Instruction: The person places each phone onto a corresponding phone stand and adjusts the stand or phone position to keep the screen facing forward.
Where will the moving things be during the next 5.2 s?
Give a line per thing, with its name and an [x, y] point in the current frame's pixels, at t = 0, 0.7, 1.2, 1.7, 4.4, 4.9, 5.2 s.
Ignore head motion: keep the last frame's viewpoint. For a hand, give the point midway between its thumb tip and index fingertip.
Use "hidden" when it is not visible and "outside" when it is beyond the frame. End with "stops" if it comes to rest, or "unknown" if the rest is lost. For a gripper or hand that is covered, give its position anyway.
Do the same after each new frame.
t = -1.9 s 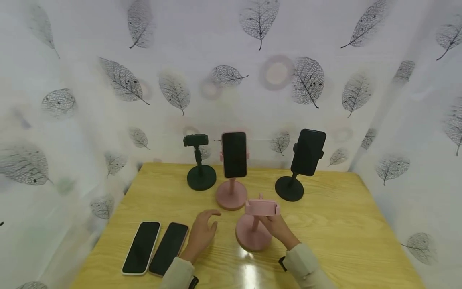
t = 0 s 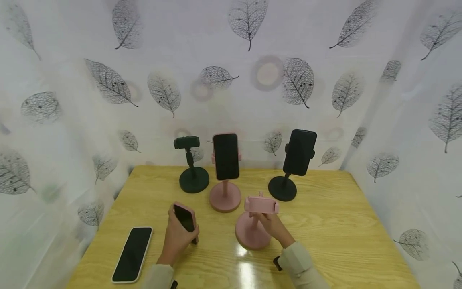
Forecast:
phone in pink case: [186, 222] [189, 227] [191, 223] [192, 223] [264, 196] [260, 195] [264, 197]
left hand: [184, 215] [195, 220] [196, 217] [196, 215] [271, 183] stops

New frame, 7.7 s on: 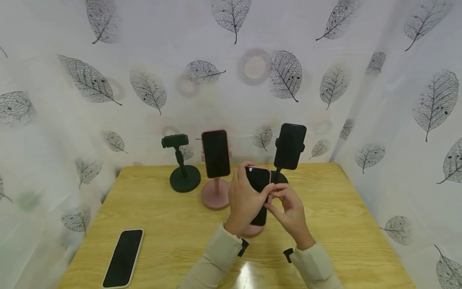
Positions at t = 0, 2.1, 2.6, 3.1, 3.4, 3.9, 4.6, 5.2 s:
pink phone stand: [253, 230] [247, 199] [243, 189] [240, 185] stops
phone in pink case: [258, 195] [259, 171] [254, 158] [253, 156] stops
dark green phone stand: [182, 165] [182, 165] [182, 165] [182, 165] [182, 165] [182, 165] [174, 176] [180, 209]
phone in white case: [123, 258] [123, 258] [123, 258] [123, 258] [124, 253] [123, 253] [124, 246] [128, 237]
left hand: [262, 174] [204, 193] [179, 209] [138, 227] [127, 251] [127, 257] [126, 246] [131, 236]
right hand: [268, 201] [251, 178] [242, 164] unknown

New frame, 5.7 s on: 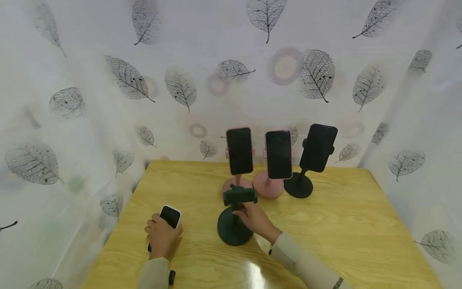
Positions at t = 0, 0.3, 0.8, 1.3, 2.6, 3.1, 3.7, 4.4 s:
dark green phone stand: [237, 217] [254, 217] [267, 216] [264, 218] [258, 224] [258, 213] [261, 208] [261, 207]
phone in white case: [167, 225] [177, 225] [196, 231] [198, 232] [197, 232] [189, 226] [197, 222] [218, 215]
left hand: [168, 223] [178, 221] [198, 227] [201, 228] [200, 228] [190, 218] [199, 208] [220, 202]
right hand: [231, 204] [251, 206] [274, 198] [260, 206] [255, 207] [257, 193] [259, 188] [265, 191]

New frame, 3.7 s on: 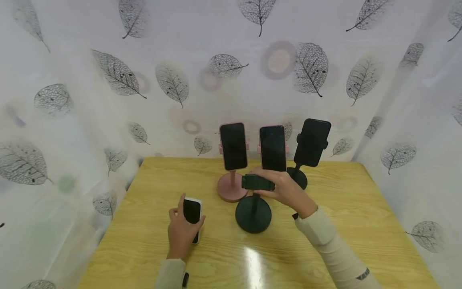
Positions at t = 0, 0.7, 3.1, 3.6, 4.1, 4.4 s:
dark green phone stand: [255, 204] [255, 203] hidden [254, 228] stops
phone in white case: [191, 219] [212, 213] [256, 188] stops
left hand: [193, 205] [214, 199] [259, 171] stops

